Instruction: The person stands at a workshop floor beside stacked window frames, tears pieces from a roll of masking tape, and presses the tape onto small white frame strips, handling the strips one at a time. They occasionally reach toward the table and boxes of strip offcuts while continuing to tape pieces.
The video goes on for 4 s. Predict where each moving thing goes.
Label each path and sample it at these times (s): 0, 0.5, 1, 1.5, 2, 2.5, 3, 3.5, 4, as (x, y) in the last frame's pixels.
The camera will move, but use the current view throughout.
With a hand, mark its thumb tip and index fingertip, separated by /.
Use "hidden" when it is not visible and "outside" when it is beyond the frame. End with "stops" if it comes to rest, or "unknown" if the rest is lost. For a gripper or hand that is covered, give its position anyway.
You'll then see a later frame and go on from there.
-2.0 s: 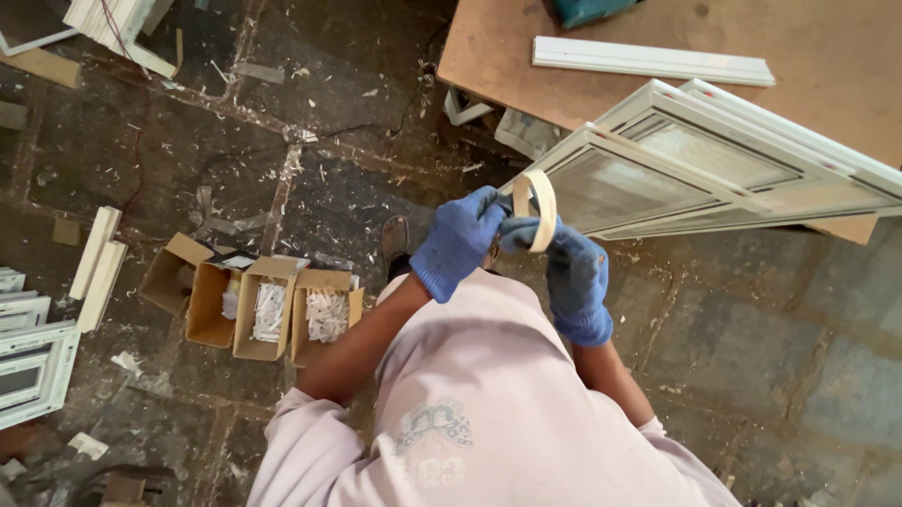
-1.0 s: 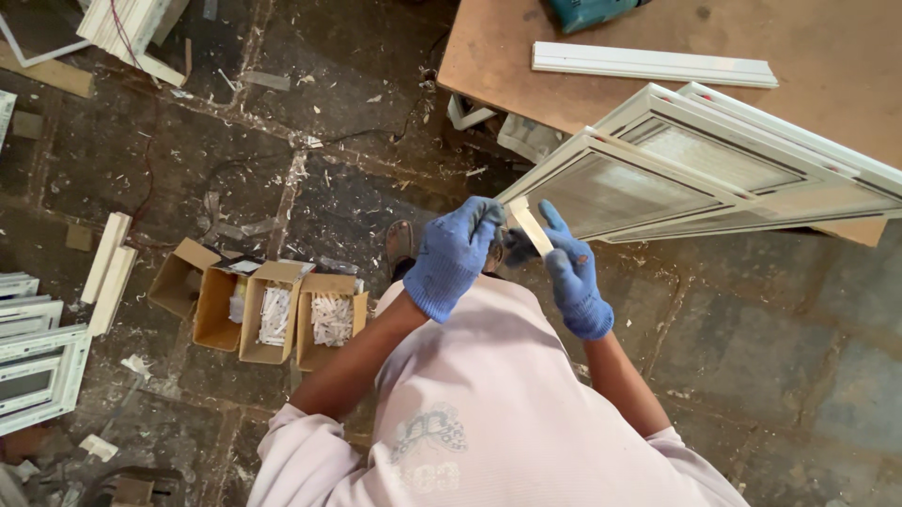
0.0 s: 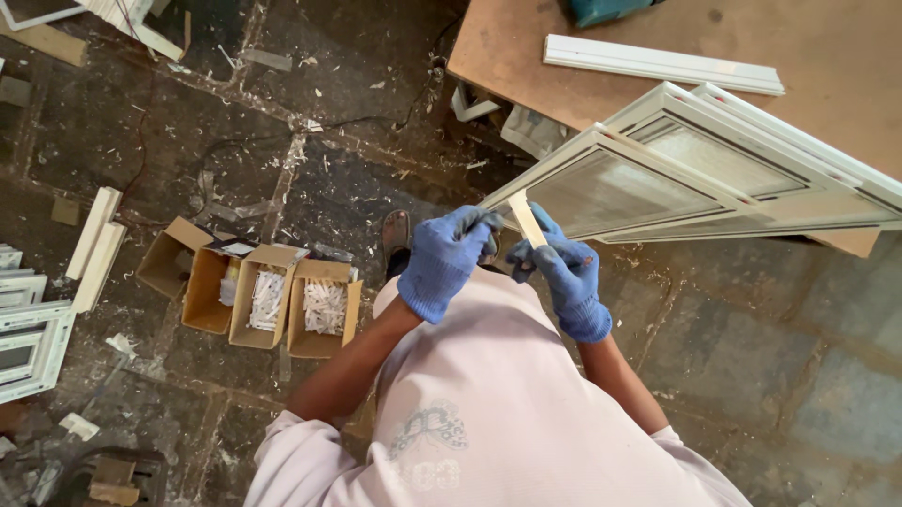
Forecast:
roll of masking tape: (528, 227) (537, 250) (543, 223) (543, 225) (556, 258) (546, 219) (555, 230) (545, 235) (541, 213)
small thin strip with tape-wrapped end: (509, 204) (525, 238) (531, 270) (505, 204) (528, 229) (530, 262) (517, 203) (527, 193) (549, 250)
left hand: (489, 223)/(498, 224) (498, 247)/(512, 251) (507, 272)/(511, 272) (487, 216)/(498, 220) (495, 238)/(510, 243) (506, 273)/(516, 270) (497, 220)/(508, 221) (505, 213)/(518, 216) (527, 253)/(531, 250)
right hand: (542, 248)/(524, 263) (564, 254)/(522, 253) (617, 198)/(517, 205) (648, 270)/(544, 254) (625, 288)/(547, 270) (619, 231)/(539, 209) (636, 283)/(550, 263) (608, 285)/(535, 263) (583, 188)/(531, 197)

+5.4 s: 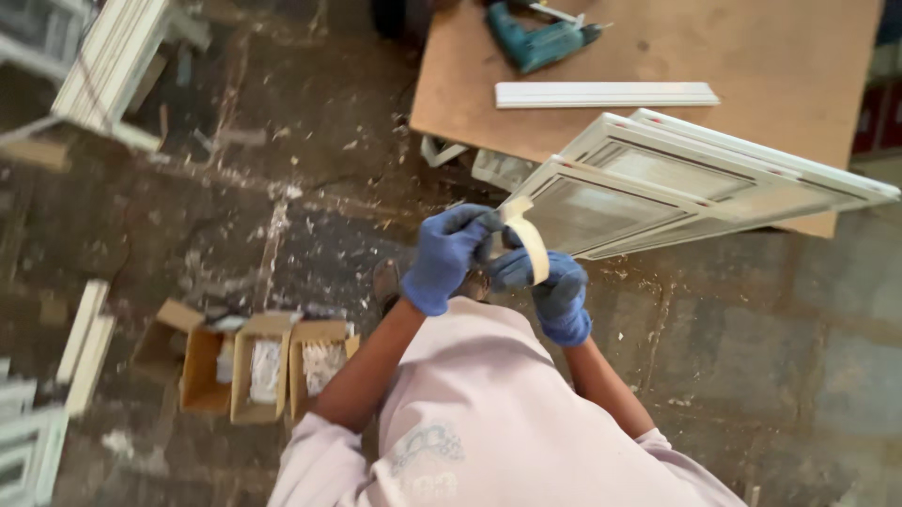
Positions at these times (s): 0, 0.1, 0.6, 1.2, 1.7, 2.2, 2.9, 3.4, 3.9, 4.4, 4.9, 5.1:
roll of masking tape: (526, 251) (527, 247) (535, 259) (526, 250) (530, 262) (549, 234) (554, 267) (536, 268) (530, 269) (528, 235) (525, 216) (520, 229)
small thin strip with tape-wrapped end: (513, 208) (506, 206) (520, 207) (540, 271) (536, 293) (532, 278) (532, 219) (535, 219) (532, 212) (541, 265) (529, 266) (532, 274)
left hand: (483, 220)/(495, 221) (481, 219)/(491, 219) (493, 223)/(503, 219) (519, 271)/(521, 270) (523, 294)/(521, 293) (515, 283)/(517, 280) (508, 225)/(519, 234) (508, 225)/(515, 226) (507, 218)/(509, 219) (514, 270)/(519, 265) (502, 274)/(508, 272) (508, 276)/(508, 275)
right hand: (572, 275)/(508, 278) (549, 273)/(513, 256) (559, 291)/(523, 296) (591, 254)/(506, 243) (534, 222)/(520, 223) (556, 207)/(542, 214) (555, 304)/(532, 291) (546, 293)/(519, 291) (525, 302)/(515, 299) (586, 255)/(517, 225) (536, 225)/(523, 203) (525, 225)/(516, 214)

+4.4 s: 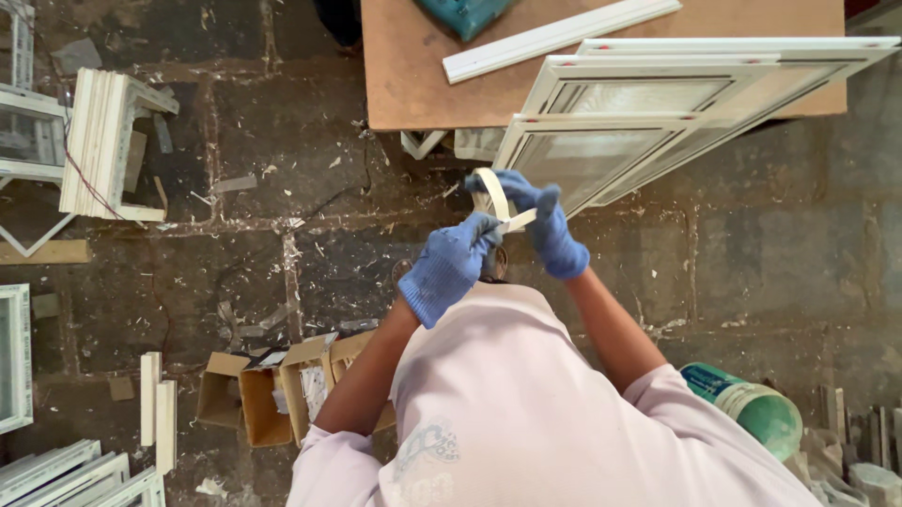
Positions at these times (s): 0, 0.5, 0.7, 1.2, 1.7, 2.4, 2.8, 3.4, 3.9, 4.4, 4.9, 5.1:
roll of masking tape: (490, 194) (487, 176) (488, 191) (496, 189) (515, 169) (547, 152) (512, 125) (503, 216) (500, 214) (514, 156) (477, 195) (459, 218)
small thin strip with tape-wrapped end: (517, 221) (508, 225) (513, 232) (516, 235) (516, 222) (523, 216) (521, 217) (489, 161) (513, 181) (531, 229) (537, 247) (516, 277)
left hand: (491, 234)/(495, 227) (483, 241)/(489, 237) (489, 241)/(490, 240) (488, 244)/(491, 242) (500, 237)/(498, 235) (503, 226)/(503, 225) (492, 236)/(495, 229) (471, 177)/(477, 181) (491, 194)/(496, 198) (503, 238)/(509, 238) (512, 256)/(514, 256) (482, 287)/(488, 287)
right hand: (551, 197)/(480, 188) (499, 181)/(483, 163) (490, 185)/(481, 177) (492, 178)/(484, 175) (516, 178)/(510, 155) (543, 162)/(537, 140) (507, 105)/(497, 103) (502, 270)/(494, 247) (528, 236)/(484, 217) (564, 123)/(502, 141) (526, 122)/(496, 123) (430, 263)/(430, 268)

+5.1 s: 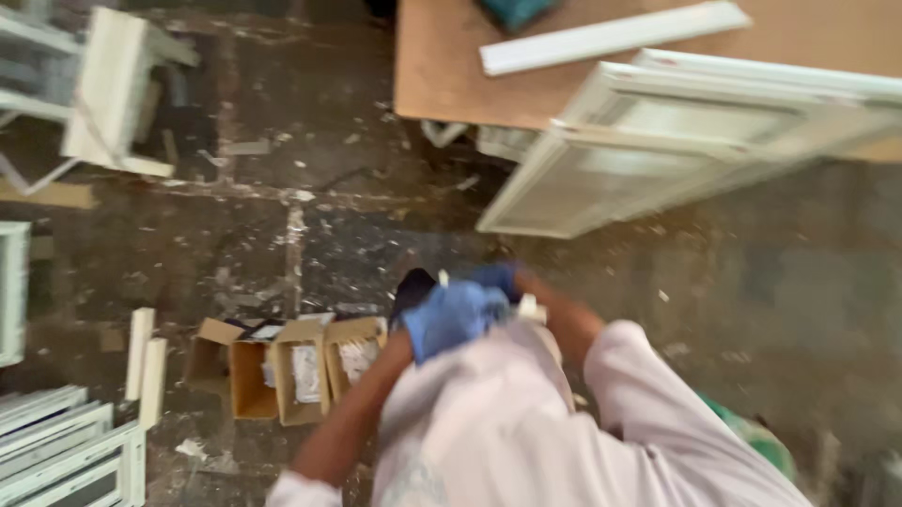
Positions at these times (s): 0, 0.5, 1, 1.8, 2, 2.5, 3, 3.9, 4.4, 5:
roll of masking tape: (477, 239) (440, 263) (497, 252) (571, 234) (590, 233) (582, 283) (543, 333) (518, 335) (516, 342) (513, 344)
small thin strip with tape-wrapped end: (528, 310) (379, 240) (491, 154) (541, 140) (540, 147) (607, 178) (620, 263) (596, 264) (578, 269) (585, 273)
left hand: (491, 316)/(498, 316) (380, 255)/(388, 254) (478, 178)/(487, 173) (539, 170)/(553, 166) (539, 174)/(547, 169) (585, 202)/(595, 197) (589, 271)/(595, 266) (560, 274)/(567, 279) (564, 278)/(567, 277) (560, 285)/(569, 288)
right hand: (437, 278)/(437, 280) (440, 282)/(433, 283) (509, 281)/(473, 249) (582, 279)/(582, 257) (609, 270)/(608, 257) (617, 268)/(597, 245) (649, 253)/(627, 236) (627, 264)/(623, 248) (587, 287)/(590, 265) (583, 284)/(593, 256)

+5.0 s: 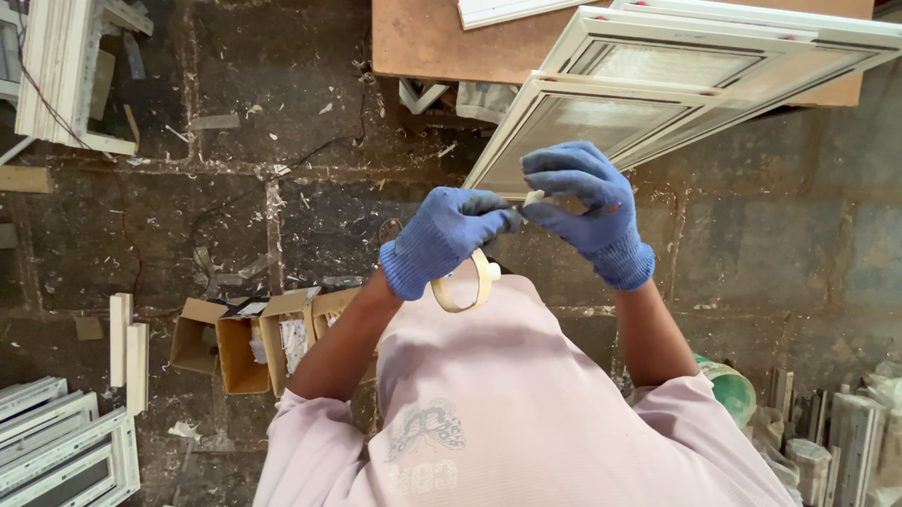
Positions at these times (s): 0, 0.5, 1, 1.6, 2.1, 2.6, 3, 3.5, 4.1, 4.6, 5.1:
roll of masking tape: (461, 280) (457, 290) (473, 287) (494, 284) (482, 291) (486, 290) (486, 288) (484, 295) (486, 275) (523, 200) (519, 209)
small thin strip with tape-wrapped end: (527, 201) (533, 223) (550, 241) (541, 228) (545, 231) (545, 219) (543, 216) (541, 212) (539, 208) (542, 105) (550, 114)
left hand: (505, 218)/(516, 222) (515, 232)/(522, 232) (524, 252)/(525, 248) (522, 232)/(529, 225) (513, 233)/(519, 231) (508, 215)/(520, 221) (511, 212)/(515, 226) (517, 216)/(515, 239) (526, 219)/(525, 216) (506, 119)/(523, 132) (518, 132)/(526, 133)
right hand: (524, 211)/(531, 179) (546, 217)/(584, 164) (552, 244)/(557, 227) (556, 229)/(557, 208) (526, 251)/(535, 233) (535, 223)/(553, 189) (537, 252)/(542, 216) (561, 243)/(551, 224) (555, 228)/(561, 192) (531, 225)/(519, 200) (548, 213)/(545, 197)

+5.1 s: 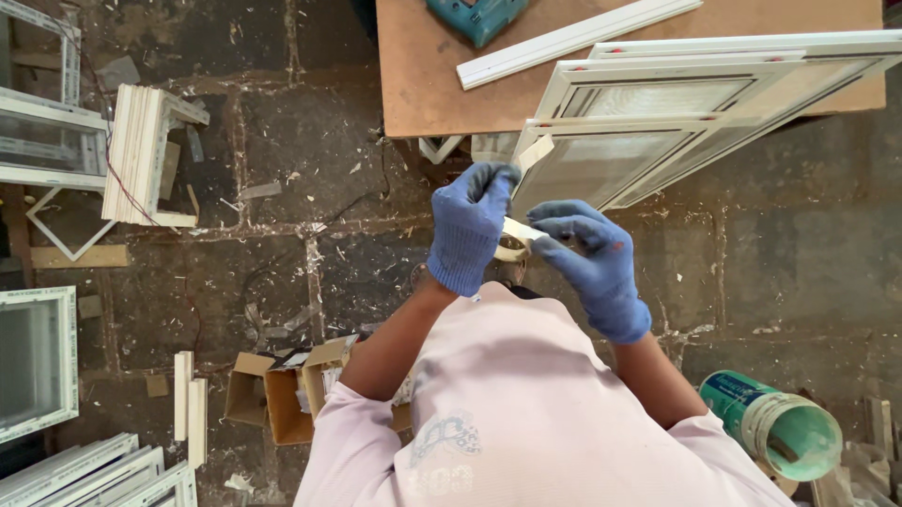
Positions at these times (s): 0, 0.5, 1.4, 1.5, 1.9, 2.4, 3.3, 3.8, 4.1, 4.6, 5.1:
roll of masking tape: (513, 242) (511, 248) (527, 223) (529, 221) hidden hidden (535, 244) (527, 228) (522, 215) (519, 211) (517, 220)
small thin strip with tape-wrapped end: (531, 156) (531, 166) (536, 168) (538, 169) (540, 177) (541, 179) (542, 197) (543, 210) (545, 218) (548, 230) (548, 239)
left hand: (504, 175)/(513, 175) (507, 185)/(516, 189) (512, 189)/(515, 183) (515, 195)/(517, 191) (522, 204)/(517, 194) (535, 210)/(525, 205) (524, 213)/(525, 213) (522, 223)/(512, 219) (514, 230)/(516, 233) (518, 231)/(515, 230) (517, 242)/(518, 235)
right hand: (539, 244)/(534, 229) (539, 248)/(516, 221) (548, 210)/(541, 201) (547, 202)/(543, 193) (543, 193)/(539, 190) (541, 195)/(540, 199) (535, 210)/(532, 208) (589, 191)/(525, 181) (604, 173)/(532, 165) (552, 185)/(533, 164) (548, 186)/(522, 173)

